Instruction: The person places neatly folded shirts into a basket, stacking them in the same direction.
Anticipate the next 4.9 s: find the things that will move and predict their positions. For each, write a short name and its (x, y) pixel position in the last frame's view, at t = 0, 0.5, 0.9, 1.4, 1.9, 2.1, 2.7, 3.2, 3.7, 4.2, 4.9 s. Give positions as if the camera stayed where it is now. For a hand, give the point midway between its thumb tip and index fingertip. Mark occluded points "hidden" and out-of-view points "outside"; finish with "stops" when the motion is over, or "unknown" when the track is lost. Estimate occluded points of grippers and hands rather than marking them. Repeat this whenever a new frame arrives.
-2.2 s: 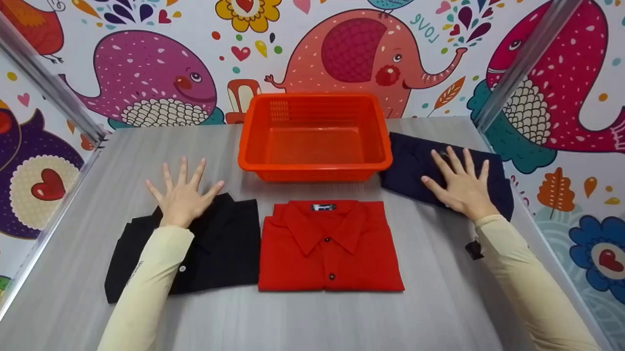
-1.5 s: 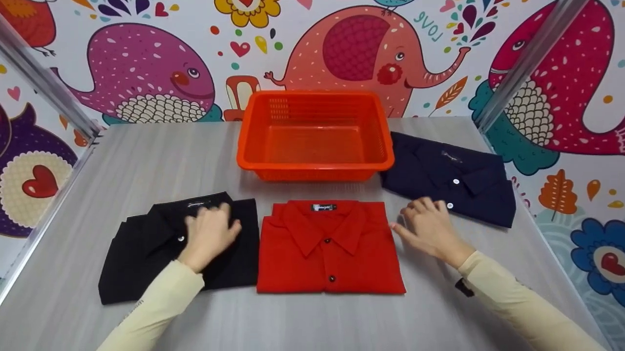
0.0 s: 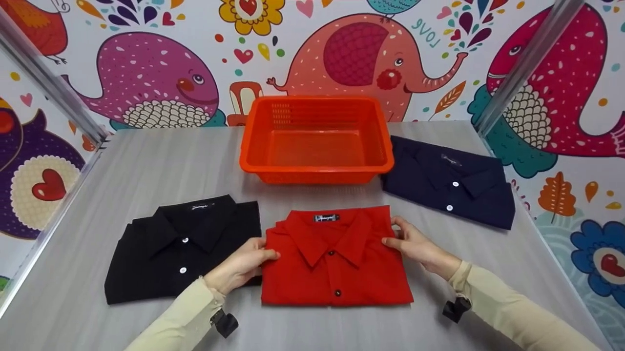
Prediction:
folded red shirt: (334, 257) (335, 246) (335, 224) (333, 195) (330, 163) (329, 148) (328, 120) (319, 123) (314, 148) stops
left hand: (282, 255) (280, 240) (277, 219) (271, 184) (267, 151) (269, 137) (266, 107) (265, 112) (253, 129) (236, 147) (211, 177)
right hand: (382, 239) (387, 229) (392, 209) (392, 181) (391, 147) (391, 134) (390, 103) (378, 106) (396, 109) (419, 129) (422, 169)

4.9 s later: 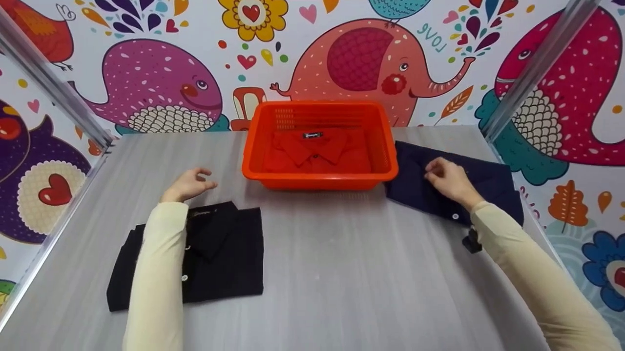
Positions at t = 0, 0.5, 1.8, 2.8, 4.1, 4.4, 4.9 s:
folded black shirt: (189, 256) (189, 256) (186, 256) (204, 251) (254, 252) (273, 248) (311, 253)
left hand: (213, 183) (183, 208) (137, 249) unknown
right hand: (428, 177) (418, 199) (308, 255) (268, 257) (312, 246) (332, 243) (371, 249)

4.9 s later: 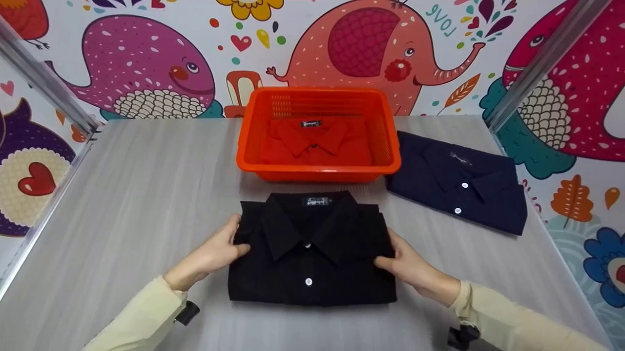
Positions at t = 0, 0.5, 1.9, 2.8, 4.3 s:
folded black shirt: (311, 251) (336, 244) (343, 188) (332, 133) (317, 141)
left hand: (243, 234) (266, 229) (281, 186) (278, 122) (225, 140)
right hand: (373, 246) (399, 242) (403, 189) (393, 130) (408, 146)

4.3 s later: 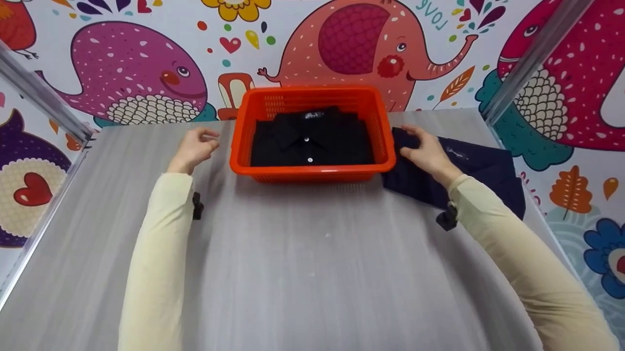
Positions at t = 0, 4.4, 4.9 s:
folded navy shirt: (455, 176) (463, 193) (460, 210)
left hand: (218, 144) (390, 187) (397, 189)

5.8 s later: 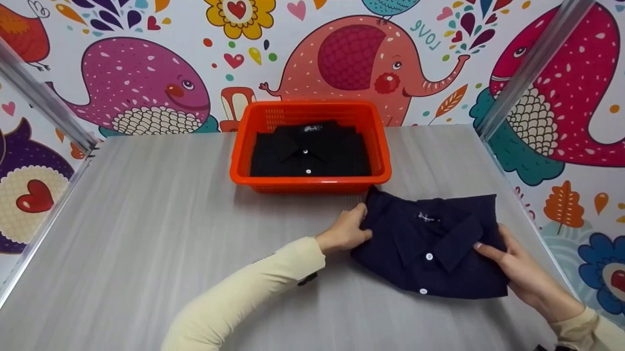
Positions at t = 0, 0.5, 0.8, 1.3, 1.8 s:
folded navy shirt: (431, 247) (396, 265) (368, 264) (342, 247) (337, 206)
left hand: (368, 232) (324, 255) (296, 262) (269, 259) (252, 231)
right hand: (475, 236) (446, 251) (415, 249) (395, 236) (398, 204)

